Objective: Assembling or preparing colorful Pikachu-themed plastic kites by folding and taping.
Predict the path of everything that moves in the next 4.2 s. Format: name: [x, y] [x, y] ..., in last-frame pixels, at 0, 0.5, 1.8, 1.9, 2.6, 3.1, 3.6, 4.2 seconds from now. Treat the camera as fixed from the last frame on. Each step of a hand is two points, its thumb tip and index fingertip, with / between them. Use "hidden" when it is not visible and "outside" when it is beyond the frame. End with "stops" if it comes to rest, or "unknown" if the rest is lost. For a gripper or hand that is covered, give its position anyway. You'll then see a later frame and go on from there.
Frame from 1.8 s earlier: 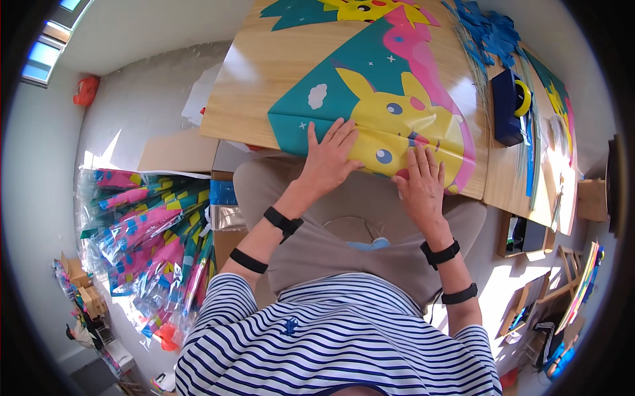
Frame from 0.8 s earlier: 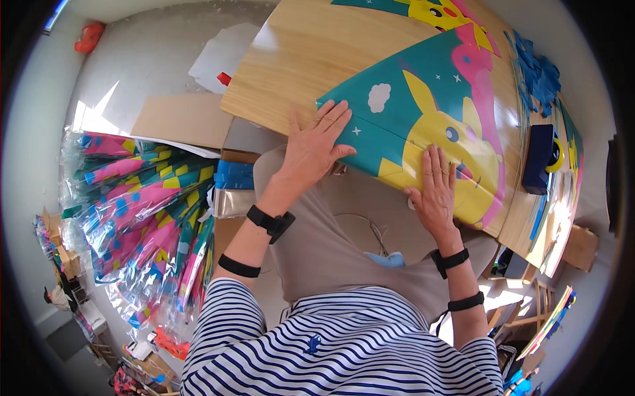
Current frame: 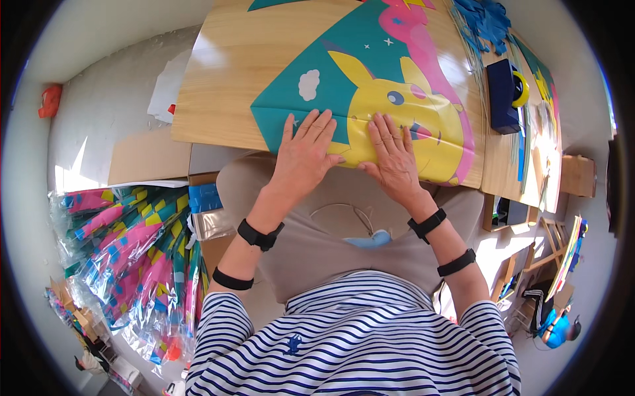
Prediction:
left hand: [339, 157]/[331, 122] [334, 151]/[329, 121] [340, 148]/[340, 123] [342, 148]/[343, 123] [302, 133]/[302, 114] [274, 127]/[269, 108] [328, 140]/[327, 119] [321, 143]/[324, 120]
right hand: [362, 164]/[374, 123] [334, 166]/[351, 125] [378, 160]/[399, 128] [372, 160]/[392, 127] [365, 162]/[381, 126] [363, 161]/[381, 126] [352, 157]/[372, 122] [422, 159]/[443, 138]

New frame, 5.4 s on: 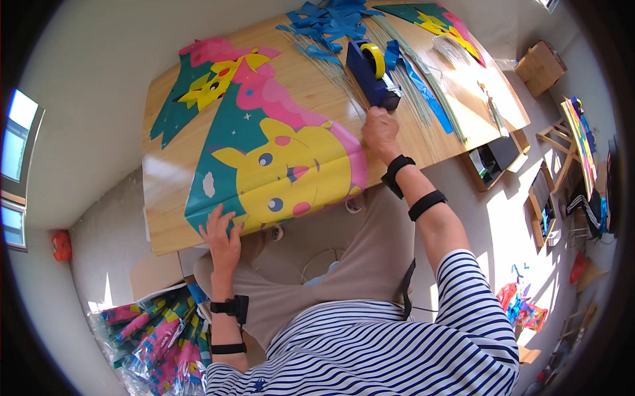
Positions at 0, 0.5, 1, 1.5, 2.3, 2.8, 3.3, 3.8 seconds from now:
thin kite rod: hidden [340, 81] [357, 100] [302, 213] [269, 184] stops
left hand: [238, 227]/[233, 216] [237, 236]/[231, 225] [242, 241]/[234, 230] [249, 230]/[244, 219] [254, 193]/[253, 190] [242, 192]/[241, 190] stops
right hand: [370, 122]/[370, 119] [363, 114]/[363, 113] [380, 137]/[379, 137] [384, 184]/[379, 182] [308, 171]/[305, 173] [316, 163]/[314, 163] [337, 159]/[336, 158] [336, 158]/[335, 157]

